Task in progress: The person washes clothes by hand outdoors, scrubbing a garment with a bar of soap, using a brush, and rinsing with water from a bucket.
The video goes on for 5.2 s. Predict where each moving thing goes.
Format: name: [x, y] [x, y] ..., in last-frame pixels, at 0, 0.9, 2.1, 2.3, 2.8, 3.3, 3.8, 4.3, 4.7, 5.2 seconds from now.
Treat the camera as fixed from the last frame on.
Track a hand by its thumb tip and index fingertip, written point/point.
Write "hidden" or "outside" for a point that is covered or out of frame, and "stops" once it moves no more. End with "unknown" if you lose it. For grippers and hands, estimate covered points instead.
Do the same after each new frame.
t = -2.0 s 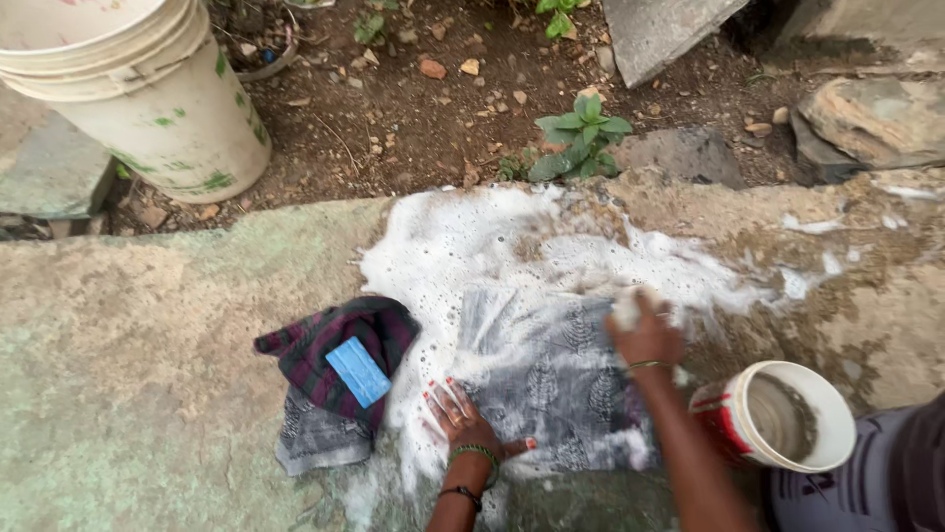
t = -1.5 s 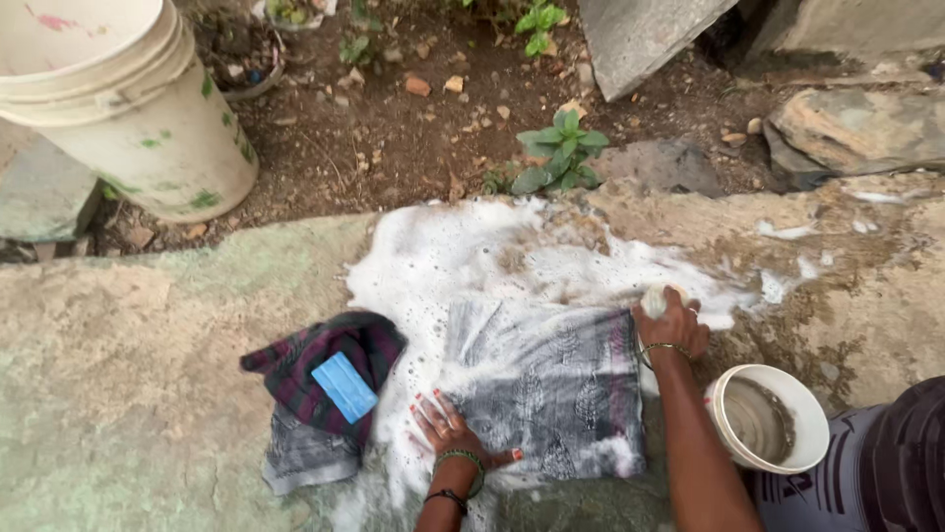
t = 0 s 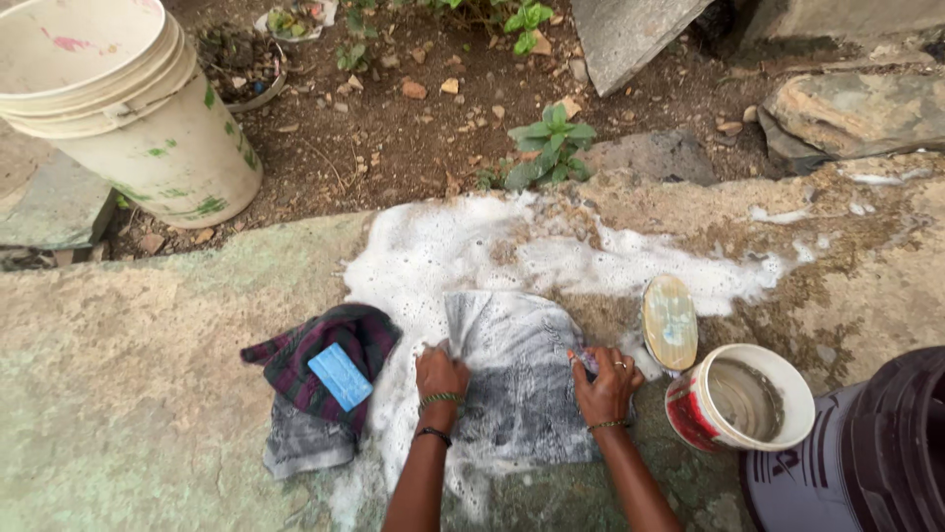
gray patterned garment with purple trim: [517, 378] [532, 393] [528, 418] [554, 421] [510, 407] [546, 352] [509, 391] [517, 390] [517, 334] [499, 396]
left hand: [457, 361]/[445, 349] [474, 332]/[444, 309] [521, 349]/[528, 310] [540, 390]/[520, 286] [564, 405]/[523, 346] [484, 360]/[451, 300] [484, 389]/[480, 319] [480, 396]/[496, 347] [490, 347]/[505, 301] [518, 507]/[515, 460]
right hand: [575, 360]/[589, 353] [577, 367]/[581, 357] [514, 356]/[523, 333] [544, 310]/[556, 277] [518, 380]/[513, 343] [689, 278]/[678, 300] [550, 384]/[551, 325] [527, 411]/[527, 357] [535, 347]/[541, 309] [560, 452]/[545, 421]

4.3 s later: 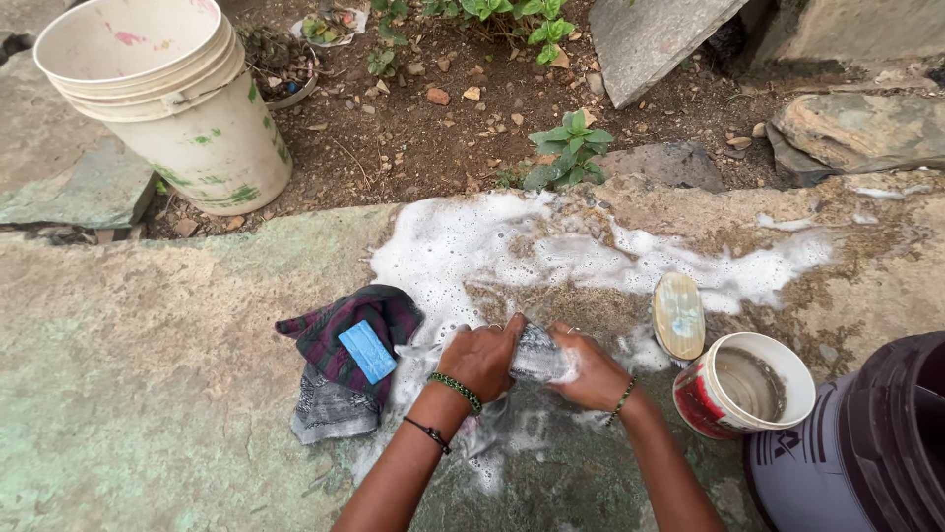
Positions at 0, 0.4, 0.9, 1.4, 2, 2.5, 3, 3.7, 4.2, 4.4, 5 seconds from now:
gray patterned garment with purple trim: [534, 358] [537, 302] [515, 370] [519, 378] [526, 360] [537, 362] [525, 352] [525, 362] [523, 353] [519, 354] [540, 423]
left hand: [498, 365]/[515, 320] [510, 319]/[526, 274] [530, 473]/[529, 430] [510, 331]/[481, 317] [517, 346]/[505, 336] [507, 355]/[506, 333] [521, 344]/[498, 331] [509, 357]/[510, 335] [511, 341]/[497, 329] [514, 348]/[490, 328] [558, 418]/[531, 393]
right hand: [541, 384]/[542, 335] [551, 321]/[559, 284] [570, 429]/[556, 400] [526, 348]/[531, 326] [527, 351]/[542, 325] [534, 357]/[552, 330] [534, 329]/[532, 326] [533, 335]/[536, 334] [529, 328]/[545, 323] [527, 340]/[536, 334] [540, 437]/[537, 416]

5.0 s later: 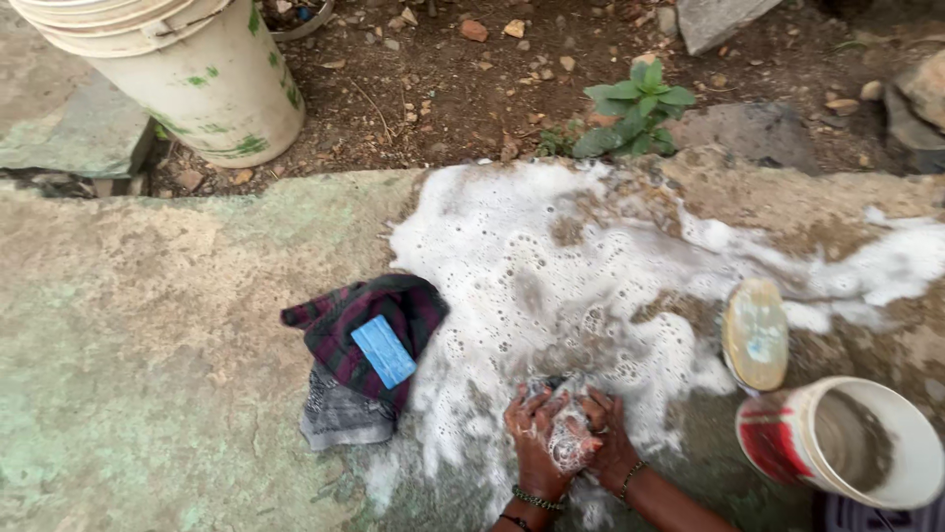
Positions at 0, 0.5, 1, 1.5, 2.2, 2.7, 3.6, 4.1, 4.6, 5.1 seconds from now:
gray patterned garment with purple trim: [567, 429] [558, 391] [551, 363] [557, 358] [588, 348] [608, 351] [627, 454] [615, 293] [601, 255] [621, 318]
left hand: [591, 431]/[560, 398] [551, 373]/[534, 353] [541, 324]/[539, 332] [566, 365]/[541, 319] [537, 360]/[546, 306] [556, 405]/[534, 339] [571, 435]/[646, 407] [627, 353]/[590, 321] [587, 297]/[563, 239] [607, 357]/[585, 282]
right hand: [564, 437]/[562, 416] [553, 379]/[562, 361] [545, 396]/[554, 329] [560, 401]/[571, 303] [633, 397]/[628, 323] [698, 318]/[676, 287] [695, 349]/[668, 313] [605, 219]/[621, 205] [605, 185]/[647, 137] [623, 295]/[618, 228]

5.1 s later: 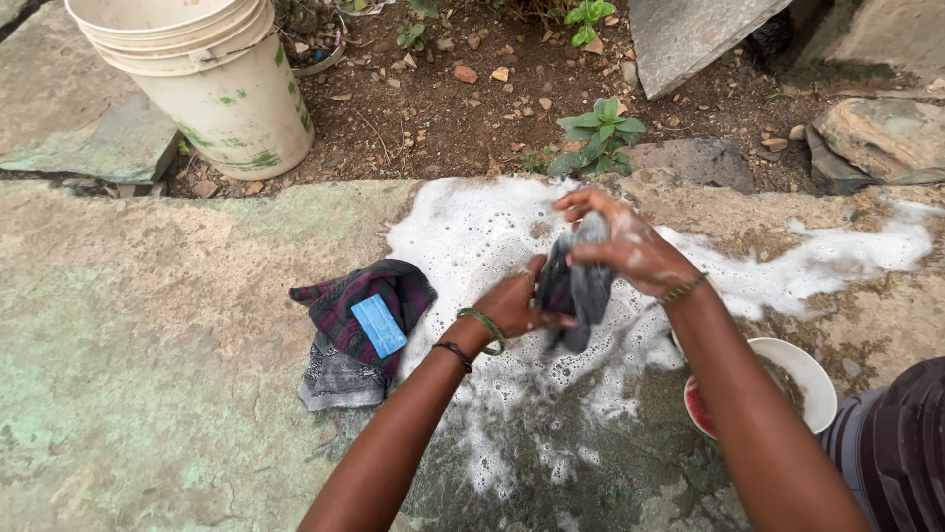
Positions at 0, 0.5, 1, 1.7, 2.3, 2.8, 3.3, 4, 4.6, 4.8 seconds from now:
gray patterned garment with purple trim: [576, 284] [570, 285] [564, 275] [509, 338] [459, 254] [468, 251] [487, 265] [548, 301] [601, 307] [614, 315]
left hand: [567, 318]/[552, 265] [538, 325]/[532, 274] [547, 327]/[523, 263] [500, 319]/[506, 325] [453, 258]/[434, 246] [469, 257]/[459, 241] [496, 265]/[483, 249] [568, 349]/[519, 329] [549, 379]/[522, 336] [552, 372]/[522, 339]
right hand: [572, 255]/[571, 211] [601, 301]/[577, 221] [606, 284]/[596, 232] [504, 439]/[525, 382] [549, 312]/[550, 299] [478, 319]/[475, 312] [519, 370]/[533, 332] [579, 338]/[564, 336] [586, 353]/[596, 326] [613, 330]/[623, 320]

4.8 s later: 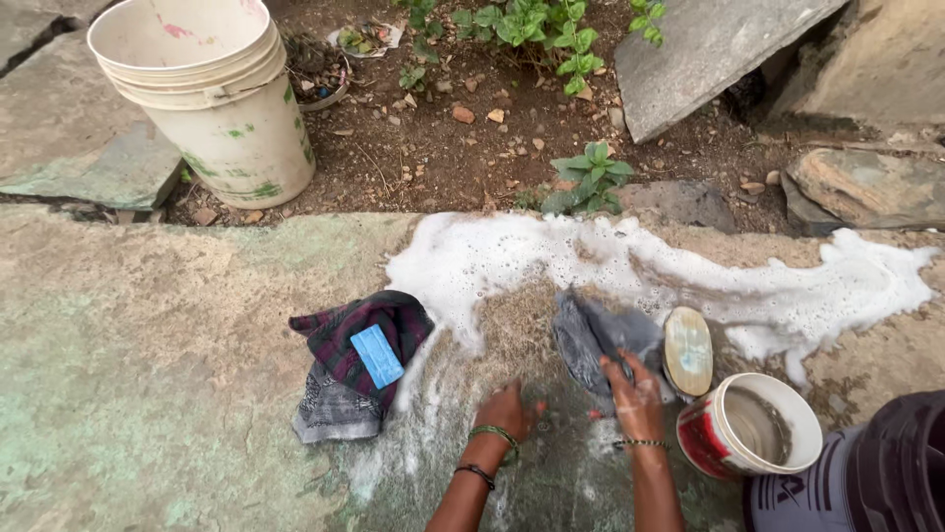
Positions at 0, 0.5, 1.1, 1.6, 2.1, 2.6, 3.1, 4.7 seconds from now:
gray patterned garment with purple trim: [602, 347] [583, 394] [536, 350] [666, 304] [636, 327] [604, 325] [588, 355] [539, 362]
left hand: [543, 403]/[514, 370] [595, 413]/[554, 328] [560, 414]/[522, 378] [505, 366]/[492, 333] [498, 413]/[483, 352] [509, 420]/[485, 357] [504, 421]/[490, 362] [497, 426]/[488, 366]
right hand: [602, 362]/[611, 352] [617, 335]/[604, 330] [540, 387]/[577, 372] [620, 325]/[664, 305] [623, 356]/[678, 318] [608, 355]/[647, 322] [596, 376]/[610, 336] [585, 397]/[568, 369]

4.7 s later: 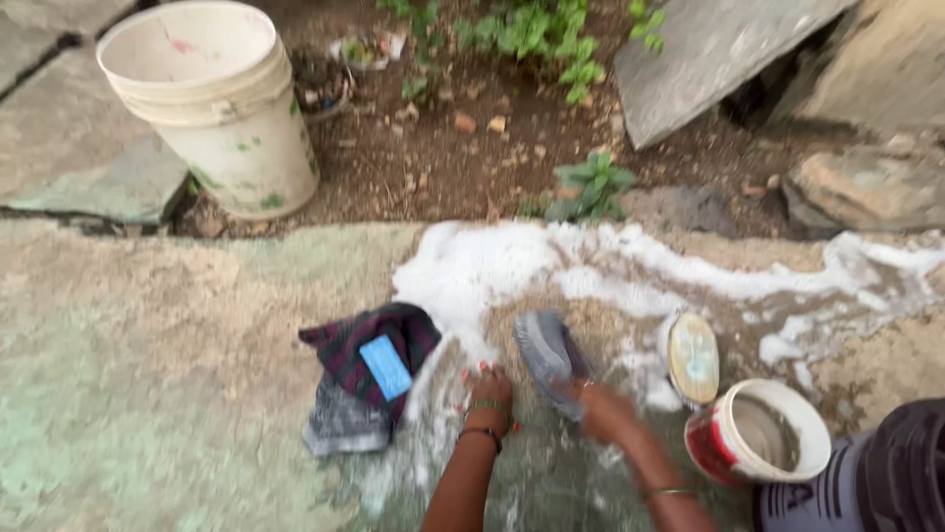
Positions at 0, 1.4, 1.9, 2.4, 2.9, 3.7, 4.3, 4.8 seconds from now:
gray patterned garment with purple trim: [552, 362] [583, 398] [583, 385] [637, 352] [593, 348] [655, 328] [651, 326] [597, 332]
left hand: [510, 427]/[500, 367] [523, 420]/[495, 358] [524, 417]/[495, 357] [517, 408]/[497, 361] [517, 403]/[500, 360] [507, 396]/[495, 362] [507, 382]/[497, 358] [504, 415]/[498, 367]
right hand: [599, 397]/[581, 369] [626, 428]/[589, 401] [583, 378]/[624, 352] [663, 378]/[660, 357] [602, 388]/[608, 354] [648, 346]/[724, 332] [650, 347]/[713, 318] [607, 366]/[640, 337]

